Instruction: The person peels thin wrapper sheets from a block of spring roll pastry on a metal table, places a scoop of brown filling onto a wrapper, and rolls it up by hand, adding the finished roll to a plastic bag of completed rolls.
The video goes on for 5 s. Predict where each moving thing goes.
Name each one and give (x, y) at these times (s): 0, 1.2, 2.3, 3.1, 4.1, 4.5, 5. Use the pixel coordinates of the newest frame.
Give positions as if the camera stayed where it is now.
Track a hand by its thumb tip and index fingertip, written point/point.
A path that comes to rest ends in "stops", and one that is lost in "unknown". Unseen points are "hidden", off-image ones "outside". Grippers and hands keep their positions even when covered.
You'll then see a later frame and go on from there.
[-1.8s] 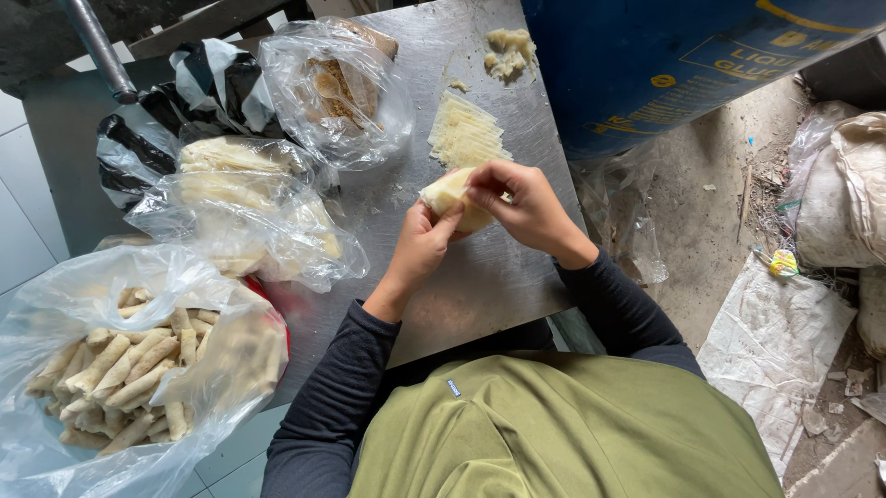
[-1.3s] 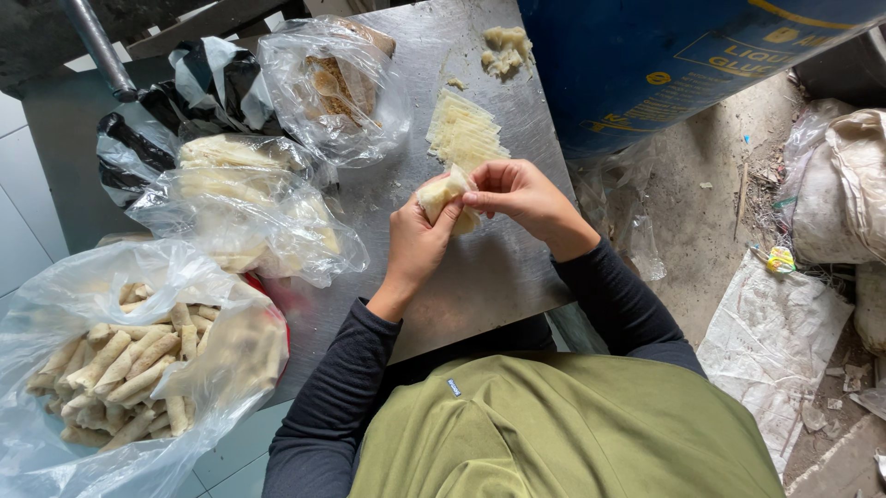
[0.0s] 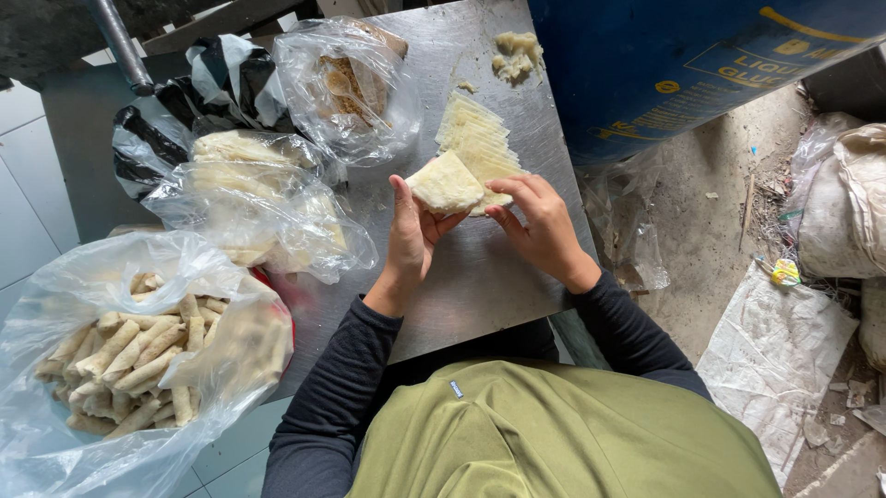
stack of pastry wrappers: (444, 184) (462, 195) (422, 177) (429, 176) (453, 187) (446, 190) (431, 181)
thin pastry wrapper sheet: hidden hidden (530, 140) (496, 201) hidden hidden hidden
thin pastry wrapper sheet: hidden hidden hidden hidden hidden (464, 201) (536, 150)
left hand: (391, 179)/(445, 161) (476, 209)/(464, 172) (394, 178)/(422, 171) (400, 177)/(434, 168) (462, 204)/(454, 164) (459, 200)/(457, 170) (427, 185)/(430, 160)
right hand: (486, 213)/(489, 187) (482, 201)/(478, 197) (523, 151)/(519, 145) (496, 218)/(487, 202) (478, 197)/(475, 195) (463, 219)/(464, 198) (536, 154)/(532, 149)

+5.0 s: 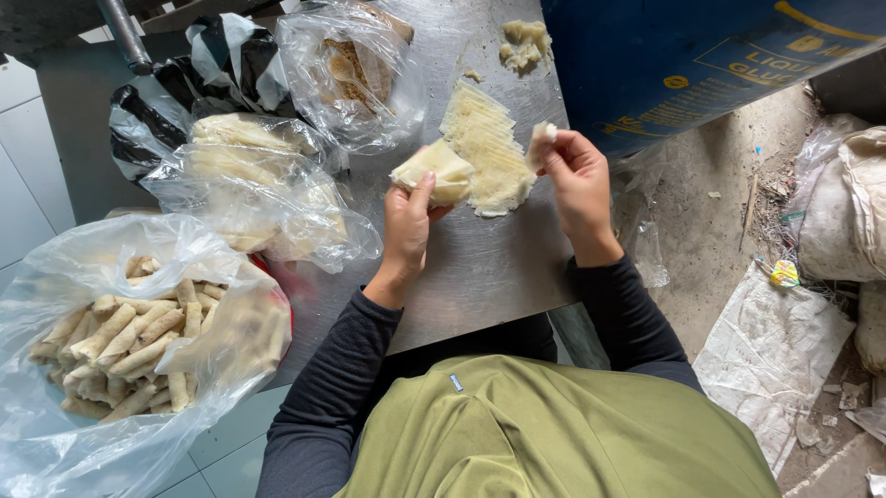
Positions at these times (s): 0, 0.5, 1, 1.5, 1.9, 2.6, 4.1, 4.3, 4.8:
stack of pastry wrappers: (433, 172) (424, 167) (439, 171) (469, 194) (435, 172) (433, 170) (472, 199) (442, 175) (432, 170)
thin pastry wrapper sheet: (541, 142) (499, 198) (498, 203) hidden hidden hidden hidden hidden hidden
thin pastry wrapper sheet: hidden hidden hidden (486, 179) (546, 147) (499, 203) hidden hidden hidden
thin pastry wrapper sheet: hidden hidden hidden hidden hidden hidden (479, 187) (528, 143) (509, 212)
left hand: (430, 175)/(433, 149) (419, 169)/(417, 143) (435, 173)/(439, 146) (470, 194)/(470, 166) (436, 175)/(433, 147) (432, 171)/(431, 143) (472, 198)/(475, 170) (437, 175)/(441, 150) (424, 168)/(425, 143)
right hand: (541, 146)/(537, 141) (517, 209)/(499, 197) (493, 224)/(494, 199) (491, 184)/(492, 176) (539, 153)/(537, 145) (511, 219)/(497, 213) (492, 194)/(488, 188) (542, 152)/(539, 147) (527, 222)/(510, 210)

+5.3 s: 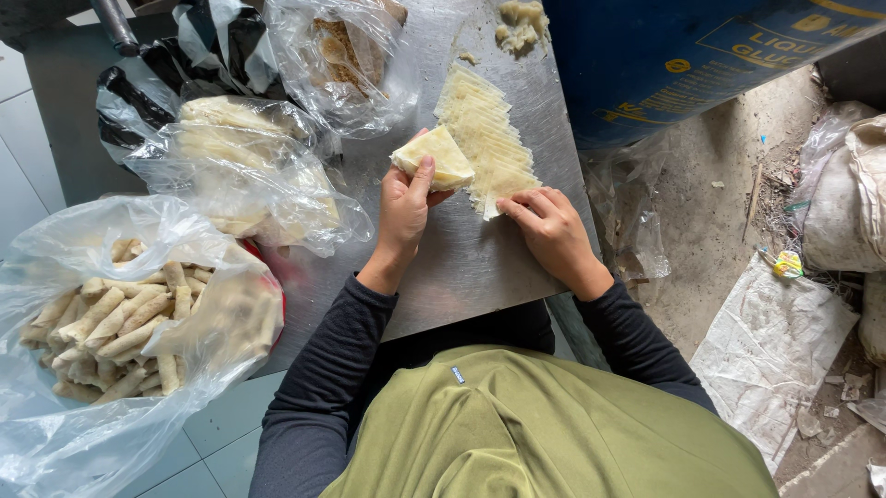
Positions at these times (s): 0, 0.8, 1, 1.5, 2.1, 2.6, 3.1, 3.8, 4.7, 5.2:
stack of pastry wrappers: (433, 158) (437, 162) (424, 153) (428, 155) (472, 174) (471, 193) (397, 215) (319, 203) (308, 204) (308, 204)
thin pastry wrapper sheet: hidden (542, 145) (503, 201) (502, 208) hidden hidden hidden hidden hidden hidden
thin pastry wrapper sheet: hidden hidden hidden hidden hidden (490, 182) (507, 198) (506, 209) (514, 205) (514, 205)
clear plastic bag of wrappers: (246, 170) (246, 170) (246, 170) (246, 170) (246, 170) (246, 170) (229, 166) (229, 163) (243, 172) (243, 172)
left hand: (429, 158)/(430, 131) (422, 155)/(439, 137) (405, 146)/(420, 126) (412, 149)/(425, 127) (426, 174)/(472, 149) (482, 192)/(481, 170) (399, 221)/(399, 190) (307, 190)/(289, 181) (503, 217)/(462, 164) (492, 222)/(451, 176)
right hand: (509, 217)/(500, 201) (537, 156)/(535, 149) (522, 197)/(509, 190) (521, 219)/(506, 210) (482, 207)/(483, 185) (494, 197)/(492, 185) (527, 196)/(517, 186) (514, 223)/(500, 209) (507, 40)/outside (512, 65)/(512, 52)

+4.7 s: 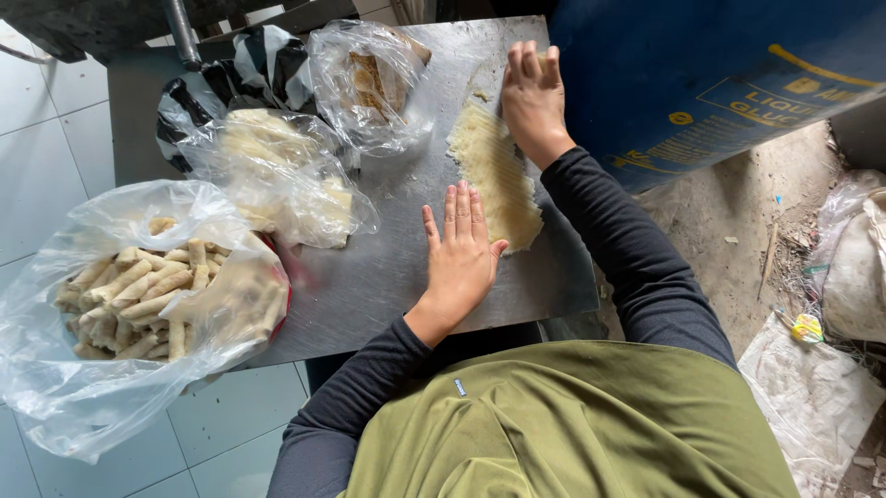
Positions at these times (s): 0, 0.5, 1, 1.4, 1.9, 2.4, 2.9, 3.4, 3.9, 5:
left hand: (506, 243)/(471, 190) (495, 247)/(459, 201) (500, 248)/(462, 200) (515, 220)/(469, 156) (518, 227)/(467, 160) (525, 229)/(467, 156) (518, 231)/(464, 160) (521, 229)/(464, 158) (524, 230)/(464, 160) (532, 231)/(470, 160)
right hand: (521, 85)/(514, 46) (525, 108)/(525, 96) (567, 125)/(541, 111) (549, 211)/(507, 199) (542, 196)/(509, 179) (553, 190)/(507, 183) (537, 177)/(512, 163) (546, 168)/(502, 165) (540, 160)/(495, 161) (544, 190)/(507, 217)

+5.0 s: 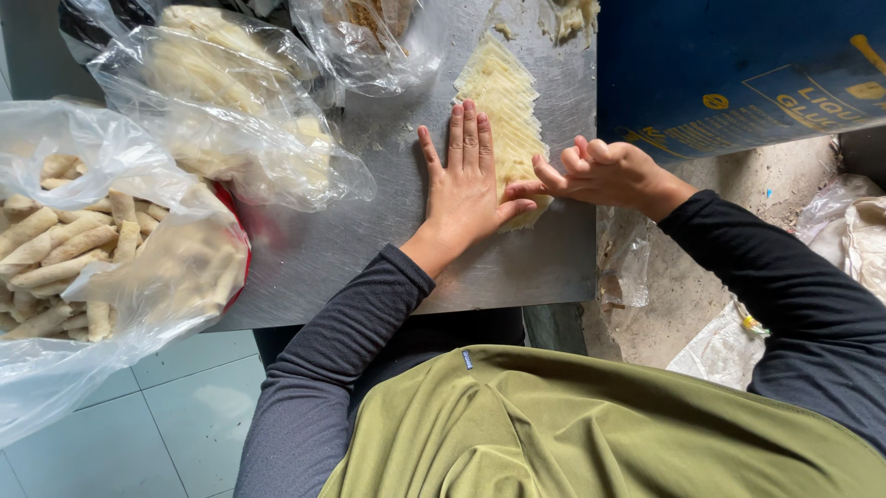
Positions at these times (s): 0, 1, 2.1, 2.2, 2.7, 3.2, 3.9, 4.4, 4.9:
right hand: (555, 161)/(509, 188) (566, 54)/(516, 43) (570, 126)/(509, 110) (576, 135)/(514, 112) (544, 112)/(499, 103) (582, 82)/(523, 74) (540, 111)/(489, 117) (532, 77)/(484, 81) (592, 14)/outside

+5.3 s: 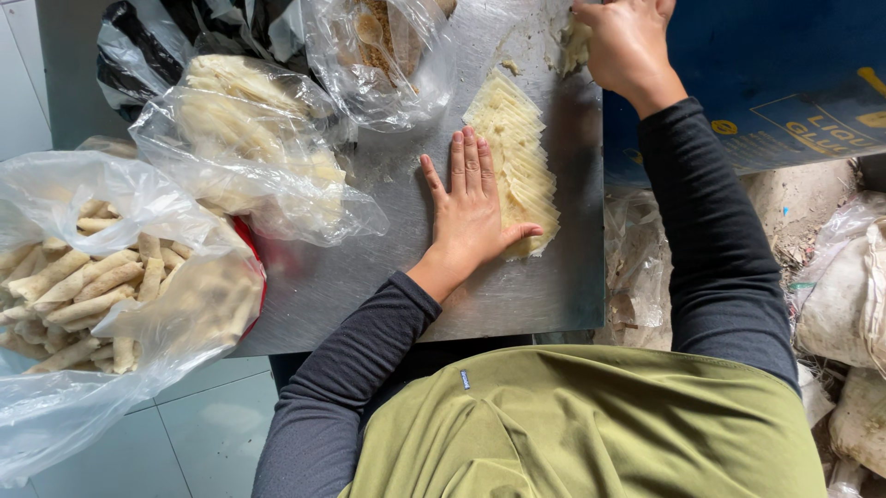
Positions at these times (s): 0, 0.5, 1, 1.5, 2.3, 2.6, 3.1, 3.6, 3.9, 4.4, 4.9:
thin pastry wrapper sheet: (529, 232) (529, 232) (529, 232) (529, 232) (529, 232) (529, 232) (529, 232) (529, 232) (526, 231) (537, 217) (564, 171)
left hand: (540, 233)/(476, 140) (539, 234)/(478, 141) (540, 232)/(476, 139) (540, 231)/(476, 139) (539, 231)/(477, 136) (506, 228)/(476, 174) (503, 243)/(493, 238) (491, 239)/(484, 236) (504, 232)/(496, 223) (500, 238)/(515, 221) (462, 207)/(466, 168)
right hand: (610, 38)/(572, 9) (584, 88)/(521, 78) (559, 93)/(508, 81) (538, 79)/(485, 83) (580, 77)/(527, 48) (590, 184)/(525, 183) (578, 231)/(534, 215) (561, 252)/(554, 222) (508, 245)/(527, 201) (555, 199)/(573, 164) (576, 150)/(592, 107)

